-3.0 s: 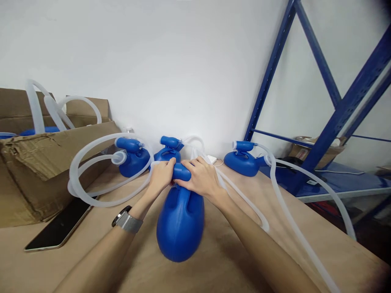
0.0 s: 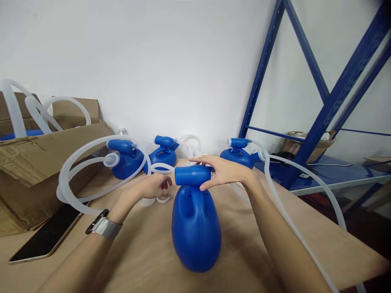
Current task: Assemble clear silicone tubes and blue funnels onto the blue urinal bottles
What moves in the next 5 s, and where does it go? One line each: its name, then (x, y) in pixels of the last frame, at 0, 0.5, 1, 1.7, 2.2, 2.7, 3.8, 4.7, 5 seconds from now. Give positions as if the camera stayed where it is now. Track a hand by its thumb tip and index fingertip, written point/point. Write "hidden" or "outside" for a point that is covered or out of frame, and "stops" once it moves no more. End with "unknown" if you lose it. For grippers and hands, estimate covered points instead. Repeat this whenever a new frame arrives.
blue urinal bottle: (195, 229) (197, 228) (188, 232) (188, 231) (187, 232) (193, 229) (191, 232) (185, 236) (177, 236)
blue funnel with hook: (192, 175) (193, 175) (186, 177) (186, 176) (185, 177) (185, 176) (184, 177) (181, 178) (178, 178)
clear silicone tube: (240, 192) (241, 191) (235, 196) (235, 195) (235, 193) (236, 190) (233, 190) (229, 194) (226, 194)
left hand: (170, 196)/(173, 188) (191, 186)/(182, 173) (182, 190)/(172, 176) (181, 191)/(172, 177) (181, 191)/(171, 178) (181, 192)/(172, 180) (181, 192)/(171, 180) (175, 191)/(168, 178) (170, 190)/(169, 177)
right hand: (199, 189)/(188, 160) (207, 183)/(209, 176) (206, 176)/(207, 182) (205, 179)/(204, 180) (202, 177)/(203, 179) (202, 171)/(207, 174) (202, 176)/(203, 178) (201, 179)/(204, 182) (217, 158)/(200, 182)

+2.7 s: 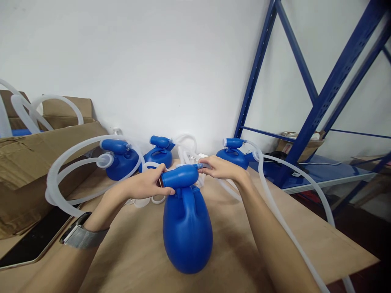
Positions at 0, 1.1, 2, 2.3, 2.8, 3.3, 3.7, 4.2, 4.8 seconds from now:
blue urinal bottle: (187, 229) (185, 232) (180, 236) (171, 236) (165, 235) (162, 224) (162, 221) (167, 232) (161, 231)
blue funnel with hook: (180, 176) (179, 177) (176, 178) (172, 178) stops
clear silicone tube: (230, 190) (227, 190) (223, 193) (220, 194) (223, 201) (225, 201) (229, 206) (232, 202) (232, 215)
left hand: (175, 192)/(167, 180) (176, 192)/(166, 180) (170, 192)/(163, 179) (164, 190)/(164, 178) (173, 181)/(168, 171) (198, 186)/(200, 184) (201, 185)/(193, 178) (194, 177)/(198, 176) (194, 176)/(201, 177)
right hand: (197, 171)/(202, 174) (197, 176)/(198, 178) (196, 179)/(198, 182) (212, 158)/(195, 182) (192, 178)/(185, 172) (197, 176)/(190, 173) (197, 178)/(196, 175) stops

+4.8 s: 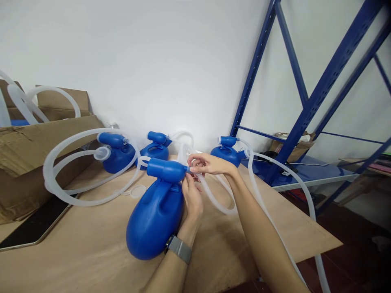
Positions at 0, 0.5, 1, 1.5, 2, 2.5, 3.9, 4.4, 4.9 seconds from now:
blue urinal bottle: (155, 218) (156, 214) (160, 217) (158, 220) (158, 221) (158, 222) (161, 222) (164, 221) (165, 224)
clear silicone tube: (219, 205) (220, 201) (219, 197) (218, 191) (188, 165) (187, 165) (194, 157) (192, 160) (190, 154)
left hand: (188, 170)/(195, 171) (194, 168)/(197, 181) (202, 173)/(199, 192) (181, 174)/(172, 164) (181, 178)/(169, 164) (180, 176)/(167, 163) (182, 173)/(167, 164) (183, 173)/(165, 165) (179, 181)/(172, 163)
right hand: (188, 171)/(190, 168) (191, 168)/(194, 166) (187, 168)/(188, 172) (179, 174)/(172, 158) (178, 176)/(176, 163) (177, 177)/(174, 158) (178, 174)/(190, 170) (180, 172)/(191, 168) (190, 177)/(184, 152)

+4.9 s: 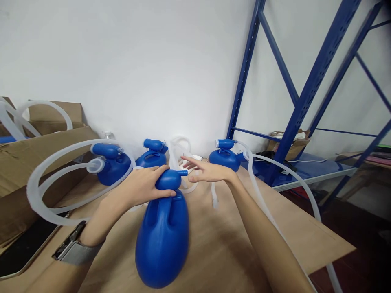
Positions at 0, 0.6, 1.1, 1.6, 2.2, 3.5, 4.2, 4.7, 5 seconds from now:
blue urinal bottle: (162, 239) (160, 241) (159, 241) (162, 237) (172, 232) (171, 236) stops
blue funnel with hook: (167, 180) (165, 180) (162, 180) (147, 181) (129, 194) (120, 206) stops
clear silicone tube: (188, 168) (188, 168) (188, 168) (188, 168) (188, 168) (181, 160) (182, 159) stops
left hand: (176, 191)/(169, 171) (175, 190)/(164, 176) (171, 189)/(160, 176) (153, 192)/(149, 173) (137, 200)/(139, 181) (169, 183)/(169, 188) (174, 183)/(170, 187) (172, 184)/(170, 186) (175, 183)/(173, 185)
right hand: (187, 185)/(180, 159) (174, 195)/(165, 171) (167, 212)/(157, 175) (171, 212)/(159, 168) (177, 182)/(167, 172) (168, 167)/(166, 175) (169, 167)/(167, 176) (170, 166)/(169, 179) (171, 166)/(169, 179)

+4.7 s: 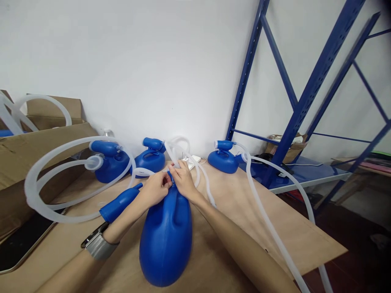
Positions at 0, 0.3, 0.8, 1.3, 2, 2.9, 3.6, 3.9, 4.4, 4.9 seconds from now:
blue urinal bottle: (166, 236) (166, 236) (181, 233) (192, 224) (195, 223) (197, 216) (199, 218) (198, 218) (203, 212) (200, 204)
clear silicone tube: (185, 157) (184, 157) (184, 156) (167, 162) (173, 165) (172, 161) (172, 163) (170, 163) (169, 162) (173, 172)
white plastic ring: hidden hidden hidden hidden hidden (165, 179) (162, 186) (163, 185) (170, 184) (172, 182)
left hand: (171, 183)/(169, 185) (174, 183)/(172, 184) (175, 173)/(170, 169) (176, 175)/(172, 172) (174, 173)/(172, 172) (169, 159)/(170, 157) (180, 179)/(171, 186) (176, 173)/(168, 170) (156, 158)/(149, 148) (171, 180)/(169, 183)
right hand: (169, 165)/(168, 179) (170, 165)/(168, 179) (180, 158)/(174, 173) (179, 165)/(182, 168) (164, 211)/(175, 188) (170, 204)/(177, 186) (172, 213)/(181, 197) (172, 213)/(177, 191) (183, 210)/(181, 192) (183, 198)/(179, 187)

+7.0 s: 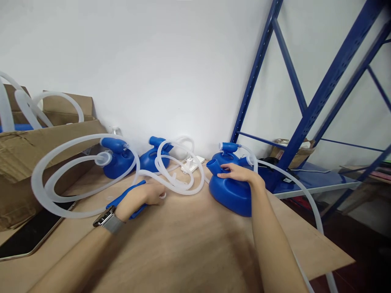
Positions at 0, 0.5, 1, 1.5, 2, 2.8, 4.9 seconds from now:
blue funnel with hook: (125, 198) (125, 198) (125, 198) (125, 198) (120, 203) (165, 189) (156, 231)
white plastic ring: hidden hidden hidden hidden hidden (155, 172) (140, 224)
right hand: (216, 175)/(217, 168) (224, 166)/(228, 165) (225, 155)/(223, 155) (176, 210)/(171, 203) (133, 212)/(136, 181) (175, 204)/(177, 180) (170, 228)/(157, 214)

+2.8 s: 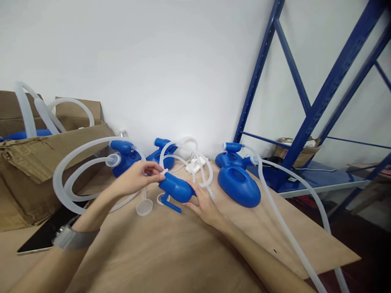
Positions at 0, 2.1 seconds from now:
blue funnel with hook: (176, 188) (170, 225)
white plastic ring: (164, 173) (152, 220)
left hand: (167, 175)/(164, 176) (150, 219)/(168, 200)
right hand: (183, 202)/(184, 180) (180, 224)/(167, 211)

